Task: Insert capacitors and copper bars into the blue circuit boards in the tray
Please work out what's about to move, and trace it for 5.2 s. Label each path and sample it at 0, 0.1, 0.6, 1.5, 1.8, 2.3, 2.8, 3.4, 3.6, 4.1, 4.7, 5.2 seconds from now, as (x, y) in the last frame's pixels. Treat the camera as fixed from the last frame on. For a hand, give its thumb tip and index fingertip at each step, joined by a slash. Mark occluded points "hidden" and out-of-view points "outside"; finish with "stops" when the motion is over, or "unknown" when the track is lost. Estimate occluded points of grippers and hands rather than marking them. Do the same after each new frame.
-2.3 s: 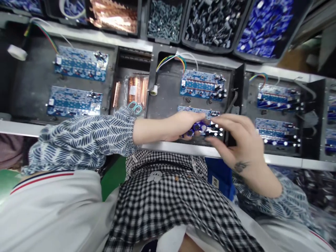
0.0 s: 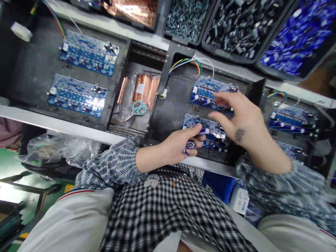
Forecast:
handful of blue capacitors: (192, 143) (194, 143) (194, 148) (200, 151) (201, 155) (193, 168) (188, 170) (184, 171) (176, 174) hidden hidden hidden
blue capacitor: (204, 131) (206, 130) (221, 104) (219, 105) (218, 105) (215, 104) stops
blue capacitor: hidden hidden hidden (209, 146) (210, 150) (205, 165) (208, 144) (204, 149) hidden hidden hidden hidden
blue capacitor: hidden hidden hidden hidden hidden hidden (194, 168) (189, 168) (199, 146) (197, 141) (187, 143) hidden
blue capacitor: hidden hidden hidden hidden hidden hidden hidden hidden hidden (184, 168) (184, 155) (184, 135)
left hand: (209, 122)/(203, 134) (211, 122)/(204, 133) (203, 140)/(211, 136) (204, 142)/(204, 142) (206, 147)/(204, 147) (200, 160)/(199, 161) (191, 161)/(194, 171) (191, 168)/(187, 167) (184, 170)/(185, 170) (184, 160)/(183, 169) (181, 162)/(180, 166) (178, 176)/(174, 174)
right hand: (204, 116)/(205, 101) (206, 131)/(204, 120) (221, 103)/(215, 103) (219, 104)/(212, 104) (216, 105)/(214, 103) (205, 160)/(201, 155) (206, 144)/(206, 141) (194, 160)/(192, 151) (195, 150)/(194, 145) (195, 141)/(193, 138) (183, 154)/(182, 150) (184, 137)/(182, 133)

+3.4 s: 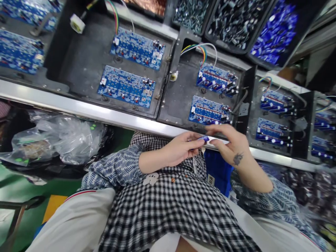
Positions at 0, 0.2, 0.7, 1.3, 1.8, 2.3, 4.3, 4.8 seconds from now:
black tray with two blue circuit boards: (205, 90) (205, 90) (205, 90) (205, 90) (205, 90) (205, 90) outside outside
handful of blue capacitors: (200, 143) (192, 149) hidden hidden hidden hidden hidden hidden
blue capacitor: (205, 139) (209, 122) (206, 119) (200, 117) hidden hidden hidden hidden
blue capacitor: hidden hidden (199, 140) (198, 129) (194, 114) (200, 115) hidden hidden
left hand: (206, 140)/(203, 139) (198, 145)/(202, 141) (198, 135)/(199, 142) (195, 137)/(196, 138) (200, 142)/(192, 145) (176, 68)/(167, 54) (287, 64)/(256, 76) (313, 89)/(281, 90)
right hand: (207, 134)/(203, 128) (206, 125)/(204, 123) (204, 119)/(202, 118) (197, 128)/(194, 126) (194, 115)/(191, 114) (208, 125)/(211, 115) (322, 151)/(309, 153) (331, 155)/(318, 159)

